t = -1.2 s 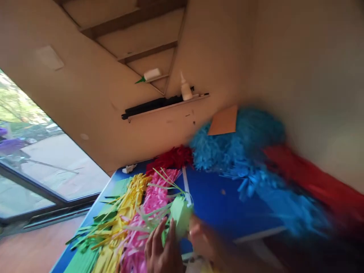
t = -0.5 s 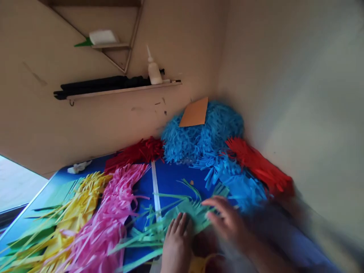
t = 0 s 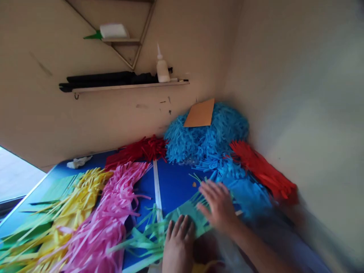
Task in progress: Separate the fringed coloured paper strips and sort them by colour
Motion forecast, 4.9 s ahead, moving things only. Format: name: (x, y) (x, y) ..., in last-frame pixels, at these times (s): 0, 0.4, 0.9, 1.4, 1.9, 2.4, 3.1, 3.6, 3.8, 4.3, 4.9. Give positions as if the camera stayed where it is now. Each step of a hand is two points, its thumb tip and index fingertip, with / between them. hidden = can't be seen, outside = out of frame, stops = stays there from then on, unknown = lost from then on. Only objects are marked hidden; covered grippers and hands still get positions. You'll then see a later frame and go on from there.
green fringed paper strip: (191, 214) (181, 218) (185, 217) (186, 216) (191, 212) (187, 211) (184, 213) (183, 212) (185, 211) (181, 210) (183, 215)
left hand: (187, 235)/(197, 223) (147, 241)/(150, 222) (173, 220)/(176, 224) (175, 213)/(174, 220) (175, 216)/(180, 215) (175, 225)/(182, 224) (173, 213)/(171, 224) (171, 214)/(171, 214) (171, 221)/(177, 220) (173, 216)/(176, 219) (171, 220)/(170, 225)
right hand: (199, 205)/(196, 191) (199, 223)/(194, 224) (194, 208)/(195, 213) (196, 206)/(198, 210) (201, 199)/(199, 195) (201, 217)/(194, 212) (194, 205)/(197, 208) (196, 202)/(198, 199) (197, 203)/(196, 200) (189, 209)/(190, 210) (195, 206)/(197, 207)

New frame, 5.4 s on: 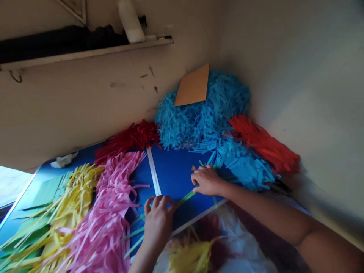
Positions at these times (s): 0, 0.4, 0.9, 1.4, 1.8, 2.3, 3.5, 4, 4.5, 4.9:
green fringed paper strip: (184, 199) (182, 199) (183, 201) (188, 202) (189, 201) (186, 202) outside (194, 262) (190, 253) (207, 263)
left hand: (168, 208)/(177, 204) (176, 205)/(180, 205) (175, 205)/(179, 208) (174, 212)/(175, 212) (173, 207)/(179, 206) (182, 204)/(186, 208) (194, 254)/(198, 247) unknown
right hand: (195, 188)/(195, 185) (186, 194)/(189, 196) (188, 195)/(190, 198) (199, 194)/(202, 193) (200, 190)/(201, 191) (187, 197)/(190, 200) (201, 266)/(202, 256) (185, 149)/(186, 148) (191, 206)/(189, 206) (211, 237)/(211, 227)

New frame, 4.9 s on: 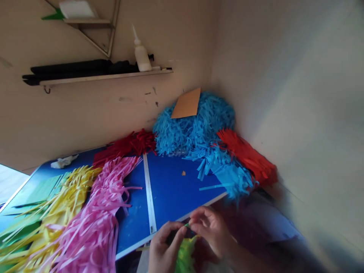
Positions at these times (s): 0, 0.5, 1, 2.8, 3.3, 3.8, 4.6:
thin white ribbon: hidden hidden hidden (226, 234) (264, 215) (237, 217) (193, 221)
left hand: (186, 228)/(185, 233) (188, 232)/(190, 230) (187, 236)/(186, 232) (221, 231)/(216, 240) unknown
right hand: (190, 226)/(192, 220) (193, 225)/(192, 223) (193, 229)/(191, 228) (236, 230)/(235, 230) outside outside (200, 224)/(199, 238)

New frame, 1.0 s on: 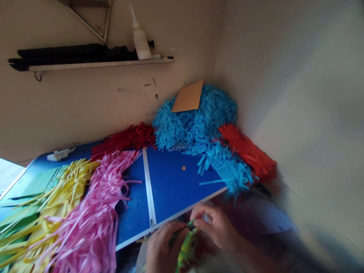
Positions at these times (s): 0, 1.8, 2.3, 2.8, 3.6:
thin white ribbon: hidden (225, 228) (264, 210) (237, 212) (193, 215)
left hand: (187, 230)/(186, 226) (220, 225)/(214, 233) unknown
right hand: (193, 224)/(191, 222) (235, 224)/(234, 225) outside outside (200, 218)/(199, 232)

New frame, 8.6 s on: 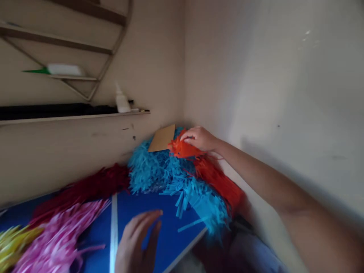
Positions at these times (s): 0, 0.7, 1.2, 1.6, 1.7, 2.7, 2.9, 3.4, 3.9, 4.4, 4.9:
orange fringed paper strip: (188, 147) (144, 232) outside (153, 244) (158, 247) (152, 243) (152, 242) (155, 242) (155, 240) stops
left hand: (160, 224)/(161, 213) (119, 226)/(131, 213) outside outside/(144, 262) outside/(154, 258) (139, 264)/(144, 265) (137, 257)/(141, 257) (140, 243)/(140, 254) (140, 243)/(140, 247) (143, 259)/(149, 257) (143, 253)/(147, 253)
right hand: (184, 138)/(179, 139) outside unknown

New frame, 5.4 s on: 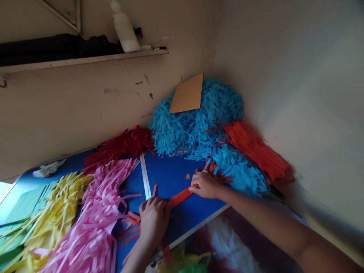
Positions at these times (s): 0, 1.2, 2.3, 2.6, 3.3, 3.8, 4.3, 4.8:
left hand: (169, 201)/(169, 208) (173, 201)/(175, 202) (164, 206)/(165, 210) (168, 209)/(174, 207) (167, 208)/(171, 210) (169, 213)/(168, 215) (169, 213)/(178, 204) (173, 204)/(179, 208)
right hand: (190, 189)/(194, 189) (184, 194)/(185, 192) (191, 187)/(193, 188) (182, 197)/(185, 197) (183, 196)/(184, 198) (192, 196)/(193, 195) (192, 193)/(193, 193) (180, 201)/(183, 201)

